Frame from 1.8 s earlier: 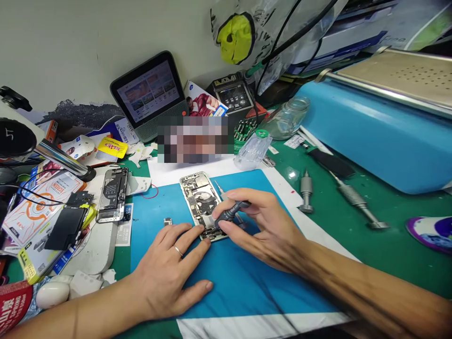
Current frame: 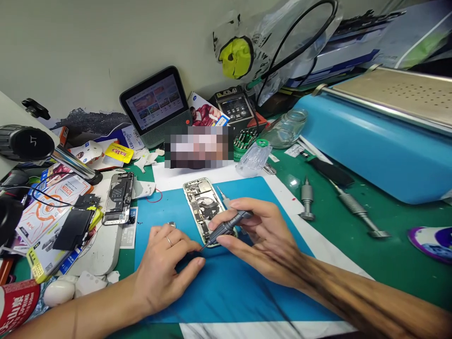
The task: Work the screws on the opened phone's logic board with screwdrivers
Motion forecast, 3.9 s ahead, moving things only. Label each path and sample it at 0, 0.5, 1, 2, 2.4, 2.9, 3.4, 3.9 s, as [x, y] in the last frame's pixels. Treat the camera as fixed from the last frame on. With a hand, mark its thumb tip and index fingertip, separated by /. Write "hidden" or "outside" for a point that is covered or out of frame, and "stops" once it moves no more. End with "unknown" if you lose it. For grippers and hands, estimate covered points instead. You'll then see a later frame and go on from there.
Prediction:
right hand: [221, 238]/[231, 208] [221, 240]/[230, 210] [221, 239]/[226, 209] [219, 241]/[224, 209] [221, 239]/[227, 210] [221, 239]/[226, 210] [221, 240]/[218, 199] [220, 242]/[218, 205]

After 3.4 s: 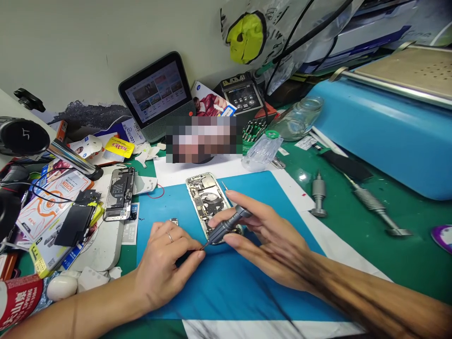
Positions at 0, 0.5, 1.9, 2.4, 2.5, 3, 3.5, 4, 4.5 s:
dark gray precision screwdriver: [226, 227] [226, 230] [234, 218] [222, 222] [221, 222] [218, 224] [212, 228] [210, 231] [209, 231]
left hand: [201, 250]/[205, 255] [201, 250]/[205, 255] [216, 276]/[215, 240] [223, 286]/[213, 236] [224, 287]/[213, 236] [225, 290]/[215, 237] [222, 285]/[214, 239] [219, 281]/[214, 239] [219, 280]/[215, 240]
right hand: [226, 237]/[224, 195] [225, 240]/[224, 202] [229, 227]/[239, 203] [223, 230]/[222, 209] [222, 229]/[221, 208] [219, 228]/[218, 208] [219, 235]/[205, 219] [221, 234]/[202, 224] [221, 234]/[201, 223]

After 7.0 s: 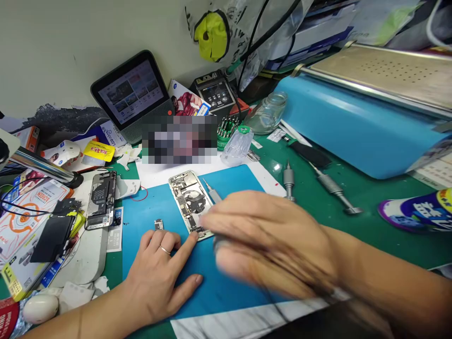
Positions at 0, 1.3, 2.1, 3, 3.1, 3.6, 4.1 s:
light silver precision screwdriver: [215, 197] [219, 203] [226, 184] [223, 217] [219, 224] [212, 227] [211, 242]
left hand: [197, 273]/[198, 237] [198, 274]/[198, 237] [198, 275]/[197, 238] [198, 275]/[197, 238] [199, 276]/[197, 238] [199, 277]/[198, 239] [188, 257]/[188, 249]

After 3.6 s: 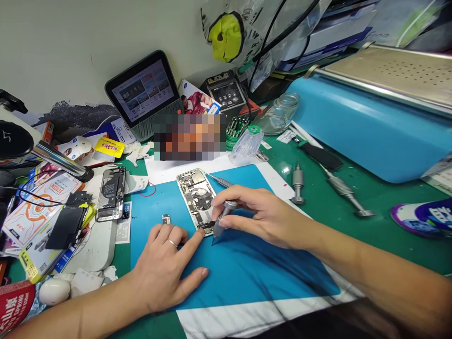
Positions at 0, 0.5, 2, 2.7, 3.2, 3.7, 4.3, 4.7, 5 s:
light silver precision screwdriver: [222, 221] [221, 234] [217, 236] [212, 229] [220, 229] [218, 232] stops
left hand: [205, 271]/[205, 234] [196, 251]/[196, 244] [194, 247]/[196, 252] [192, 248]/[196, 253] [192, 248]/[195, 251] [193, 250]/[197, 252] [194, 250]/[197, 253] [195, 251]/[197, 255] [196, 255]/[198, 250]
right hand: [219, 220]/[212, 212] [222, 238]/[217, 227] [218, 238]/[209, 231] [212, 239]/[202, 202] [221, 237]/[220, 204] [220, 241]/[215, 210] [216, 238]/[207, 231] [212, 241]/[200, 229] [213, 241]/[200, 224]

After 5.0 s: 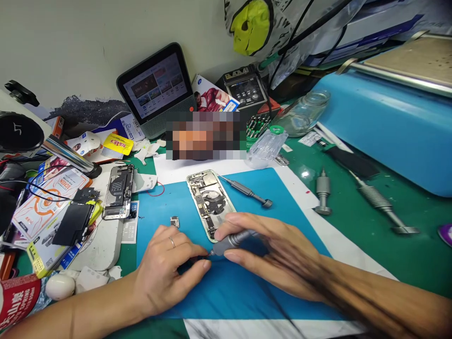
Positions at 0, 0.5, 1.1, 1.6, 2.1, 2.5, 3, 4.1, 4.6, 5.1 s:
light silver precision screwdriver: [233, 241] [245, 212] [234, 228] [230, 228] [222, 233] [223, 237] [222, 236] [221, 236] [221, 237] hidden
left hand: [207, 261]/[209, 256] [205, 261]/[211, 234] [209, 268]/[214, 236] [211, 270]/[214, 237] [208, 270]/[214, 236] [209, 269]/[215, 236] [210, 269]/[215, 236] [209, 269]/[213, 236] [209, 269]/[215, 238] [209, 269]/[215, 239]
right hand: [228, 248]/[215, 230] [240, 217]/[248, 179] [229, 235]/[221, 225] [231, 234]/[227, 215] [232, 243]/[213, 234] [230, 242]/[213, 230] [235, 241]/[216, 227] [236, 242]/[212, 229] [233, 243]/[208, 229] [228, 243]/[207, 234]

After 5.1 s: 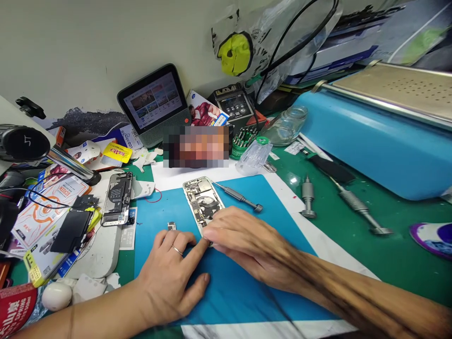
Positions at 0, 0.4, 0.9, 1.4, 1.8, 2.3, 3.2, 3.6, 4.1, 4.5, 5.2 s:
dark gray precision screwdriver: [237, 196] [237, 196] [237, 196] [237, 196] [237, 196] [237, 196] [237, 196] [237, 196] [237, 196] [240, 197] [243, 184]
light silver precision screwdriver: hidden hidden hidden hidden [212, 239] [214, 238] [273, 177] [250, 178] [239, 185] stops
left hand: [205, 273]/[211, 243] [206, 274]/[210, 245] [206, 274]/[211, 242] [206, 274]/[210, 242] [207, 274]/[209, 239] [207, 274]/[210, 240] [204, 272]/[211, 246] [204, 272]/[207, 249] [207, 279]/[213, 253] [209, 280]/[214, 252] [209, 282]/[214, 254]
right hand: [221, 245]/[201, 236] [220, 249]/[200, 238] [225, 257]/[203, 241] [224, 246]/[204, 237] [221, 241]/[204, 234] [221, 237]/[205, 232] [271, 179]/[280, 175] [251, 179]/[238, 180] [234, 193]/[235, 193] [235, 195]/[238, 197] [237, 188]/[238, 183]

